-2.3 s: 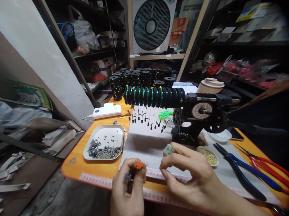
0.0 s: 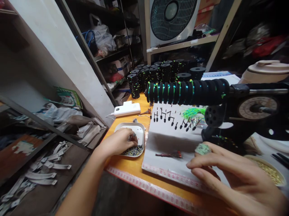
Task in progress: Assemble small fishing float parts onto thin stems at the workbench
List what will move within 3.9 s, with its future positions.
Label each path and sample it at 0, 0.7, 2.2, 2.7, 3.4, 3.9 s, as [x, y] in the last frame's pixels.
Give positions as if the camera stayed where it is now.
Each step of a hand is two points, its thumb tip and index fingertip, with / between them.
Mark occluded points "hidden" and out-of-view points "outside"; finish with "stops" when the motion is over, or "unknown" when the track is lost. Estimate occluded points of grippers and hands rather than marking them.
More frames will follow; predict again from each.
bundle of gray-tipped stems: [132, 137] [164, 155] [169, 165] [179, 167] [142, 154] [131, 137]
bundle of pale green-tipped stems: [202, 150] [204, 149] [199, 149] [198, 154] stops
left hand: [133, 143]/[138, 145] [176, 158]/[187, 168] [169, 163]/[175, 177] [181, 168]/[182, 179] [141, 152]/[142, 162] [133, 139]/[135, 143]
right hand: [194, 169]/[191, 169] [191, 163]/[188, 169] [190, 165]/[183, 167] [188, 169]/[182, 170] [194, 170]/[199, 180] [190, 171]/[188, 180]

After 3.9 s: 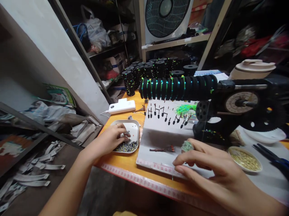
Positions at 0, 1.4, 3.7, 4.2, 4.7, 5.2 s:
bundle of gray-tipped stems: [126, 134] [147, 160] hidden [141, 182] [143, 161] [172, 161]
bundle of pale green-tipped stems: [187, 147] [204, 151] [185, 162] [186, 158] [186, 154] [193, 141]
left hand: [128, 136]/[130, 140] [177, 166]/[167, 168] unknown
right hand: [181, 163]/[179, 171] [189, 166]/[189, 171] [191, 178]/[171, 162] unknown

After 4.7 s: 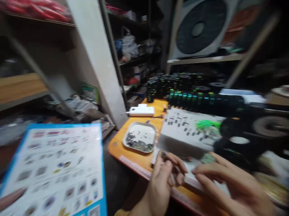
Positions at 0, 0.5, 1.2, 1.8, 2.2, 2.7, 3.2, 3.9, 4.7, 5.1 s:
bundle of orange-tipped stems: [185, 155] [185, 155] [185, 155] [185, 155] [185, 155] [185, 155] [187, 155] [195, 156] [172, 155] [174, 153]
bundle of gray-tipped stems: [164, 157] [192, 166] [177, 157] [177, 158] [180, 159] [155, 149] [166, 151] [181, 153] [167, 152] [172, 150]
bundle of pale green-tipped stems: [208, 160] [216, 151] [218, 151] [214, 153] [214, 154] [216, 152] [225, 145] [221, 151] [216, 155] [218, 160]
left hand: [173, 160]/[181, 169] [202, 163]/[209, 173] [190, 164]/[189, 171] [186, 163]/[189, 171] [190, 165]/[190, 173] [166, 152]/[166, 158] [181, 152]/[184, 151] [197, 158]/[193, 162] [188, 157]/[182, 166] [191, 156]/[183, 165]
right hand: [200, 177]/[198, 175] [204, 162]/[197, 162] [206, 163]/[197, 163] [205, 166]/[195, 165] [205, 168]/[194, 165] [208, 167]/[203, 167] [209, 155]/[209, 160] [206, 158]/[199, 157] [204, 166]/[197, 166] [208, 167]/[199, 167]

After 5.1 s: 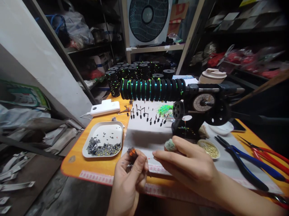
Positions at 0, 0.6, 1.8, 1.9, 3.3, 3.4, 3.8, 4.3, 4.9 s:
bundle of orange-tipped stems: [133, 154] [130, 157] [133, 156] [133, 156] [135, 163] [136, 163] [124, 154] [151, 138] [151, 138]
bundle of gray-tipped stems: [130, 151] [125, 155] [131, 151] [131, 152] [131, 159] [131, 159] [118, 154] [136, 147] [147, 153]
bundle of pale green-tipped stems: [170, 145] [167, 144] [183, 142] [183, 143] [167, 144] [167, 144] [170, 138] stops
left hand: [147, 153]/[143, 162] [140, 151]/[139, 158] [146, 155]/[143, 165] [147, 155]/[144, 167] [152, 159]/[148, 168] [152, 159]/[148, 168] [131, 151]/[132, 151] [137, 150]/[142, 145] [152, 153]/[155, 161]
right hand: [163, 155]/[156, 158] [163, 157]/[159, 162] [167, 156]/[162, 157] [167, 155]/[161, 156] [159, 158]/[154, 163] [159, 159]/[154, 164] [166, 158]/[166, 163] [159, 155]/[158, 159] [159, 155]/[154, 153]

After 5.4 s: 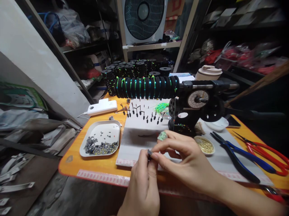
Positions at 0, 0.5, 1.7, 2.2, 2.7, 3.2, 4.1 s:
bundle of gray-tipped stems: [149, 154] [127, 158] [132, 167] [139, 165] [136, 156] [147, 159] [132, 153]
bundle of pale green-tipped stems: [162, 137] [162, 139] [160, 144] [161, 142] [162, 138] [161, 139] [161, 143]
left hand: [151, 159]/[147, 150] [135, 153]/[136, 162] [136, 162]/[141, 164] [143, 162]/[149, 165] [144, 153]/[146, 160] [152, 160]/[151, 168] [139, 153]/[142, 166]
right hand: [154, 153]/[153, 159] [155, 154]/[150, 158] [155, 160]/[150, 164] [154, 159]/[151, 164] [158, 157]/[158, 163] [154, 155]/[150, 159] [155, 152]/[150, 157]

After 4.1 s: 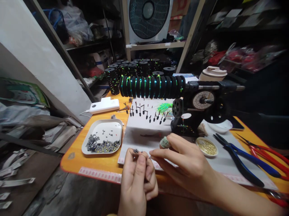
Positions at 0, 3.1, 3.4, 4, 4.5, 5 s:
bundle of gray-tipped stems: [135, 152] [89, 133] [103, 138] [131, 149] stops
bundle of pale green-tipped stems: [164, 143] [156, 150] [159, 146] stops
left hand: [143, 152]/[145, 166] [92, 137]/[94, 139] [113, 140]/[115, 138] [144, 155]/[143, 156] [145, 156]/[145, 158] [146, 156]/[145, 157]
right hand: [159, 152]/[153, 157] [157, 167]/[149, 171] [154, 162]/[148, 168] [159, 167]/[163, 174] stops

